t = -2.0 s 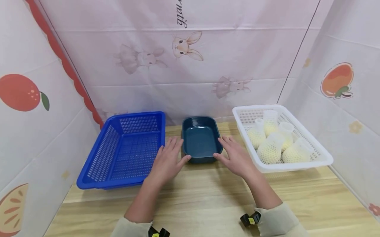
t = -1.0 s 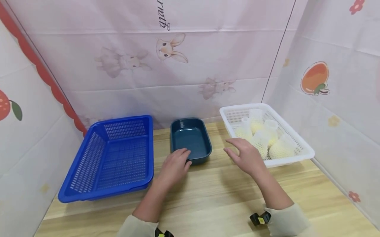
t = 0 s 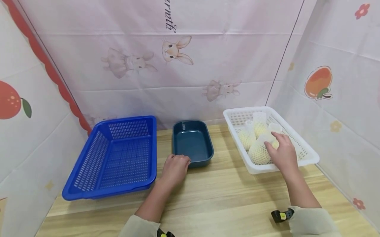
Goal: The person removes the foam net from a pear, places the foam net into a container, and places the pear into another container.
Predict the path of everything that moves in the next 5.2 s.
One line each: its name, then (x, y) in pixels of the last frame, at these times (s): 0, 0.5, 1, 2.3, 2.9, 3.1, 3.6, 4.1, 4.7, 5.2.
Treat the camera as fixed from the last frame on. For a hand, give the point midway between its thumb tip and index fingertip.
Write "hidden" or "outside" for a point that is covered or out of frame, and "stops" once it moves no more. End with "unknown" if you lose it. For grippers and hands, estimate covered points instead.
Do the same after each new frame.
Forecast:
yellow pear: (259, 153) (259, 153) (258, 153) (255, 144) (233, 156) (221, 163) (206, 179) (201, 185) stops
white foam net: (261, 149) (260, 149) (259, 149) (256, 138) (232, 152) (221, 159) (205, 173) (201, 180) stops
left hand: (187, 162) (188, 161) (188, 162) (193, 160) (198, 161) (199, 161) (199, 162) (197, 167) stops
right hand: (266, 137) (262, 141) (261, 142) (264, 131) (234, 146) (223, 154) (204, 166) (196, 172) (196, 167) (199, 170)

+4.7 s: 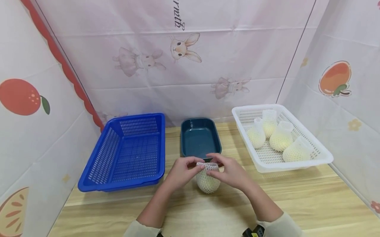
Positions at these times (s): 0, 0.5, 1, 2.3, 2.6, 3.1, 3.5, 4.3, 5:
right hand: (204, 165) (207, 168) (205, 167) (211, 170) (210, 170) (208, 169) (208, 168) (209, 166) (209, 172)

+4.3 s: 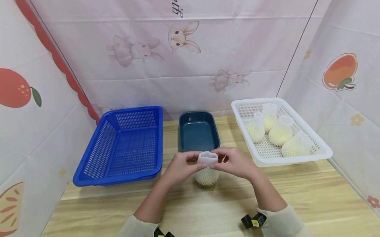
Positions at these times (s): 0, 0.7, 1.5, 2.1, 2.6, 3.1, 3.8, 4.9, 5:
white foam net: (207, 169) (207, 169) (207, 166) (208, 162) (208, 159) (208, 154) (205, 142) (204, 133) (204, 134)
left hand: (204, 159) (203, 166) (206, 163) (205, 157) (207, 154) (207, 150) (202, 133) (189, 134) (186, 133)
right hand: (207, 162) (207, 168) (205, 164) (202, 162) (201, 161) (201, 158) (202, 152) (214, 130) (215, 130)

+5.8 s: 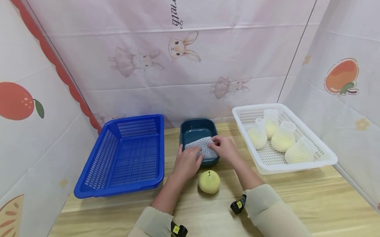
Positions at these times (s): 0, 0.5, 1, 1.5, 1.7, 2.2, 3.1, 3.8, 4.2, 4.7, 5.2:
yellow pear: (209, 182) (209, 182) (209, 182) (209, 182) (209, 182) (209, 182) (209, 182) (209, 181) (206, 175) (198, 170) (193, 166)
left hand: (201, 152) (200, 157) (199, 158) (199, 158) (199, 158) (199, 157) (209, 171) (208, 170) (203, 162) (195, 156) (190, 153)
right hand: (207, 143) (204, 144) (202, 150) (202, 155) (203, 154) (204, 153) (204, 154) (201, 150) (198, 150) (194, 153) (187, 160)

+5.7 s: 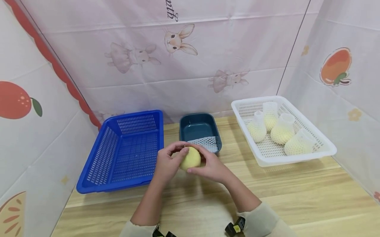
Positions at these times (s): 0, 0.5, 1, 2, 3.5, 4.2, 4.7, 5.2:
yellow pear: (190, 159) (190, 153) (185, 151) (141, 157) (148, 168) stops
left hand: (186, 145) (192, 147) (186, 144) (144, 150) (151, 162) (152, 153) (166, 140) (206, 149)
right hand: (185, 156) (187, 151) (186, 151) (162, 164) (155, 176) (174, 164) (212, 150) (253, 146)

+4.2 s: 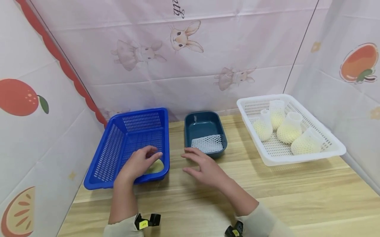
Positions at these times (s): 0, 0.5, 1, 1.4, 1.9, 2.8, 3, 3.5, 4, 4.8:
pear wrapped in white foam net: (306, 144) (306, 144) (306, 144) (306, 144) (306, 144) (305, 144) (305, 144) (304, 143) (304, 142) (277, 144)
left hand: (158, 151) (172, 138) (212, 147) (246, 157) (271, 160) (270, 162) (269, 161) (270, 162) (270, 161) (261, 145)
right hand: (180, 162) (218, 148) (260, 144) (294, 144) (315, 142) (311, 139) (309, 138) (305, 138) (309, 133) (278, 137)

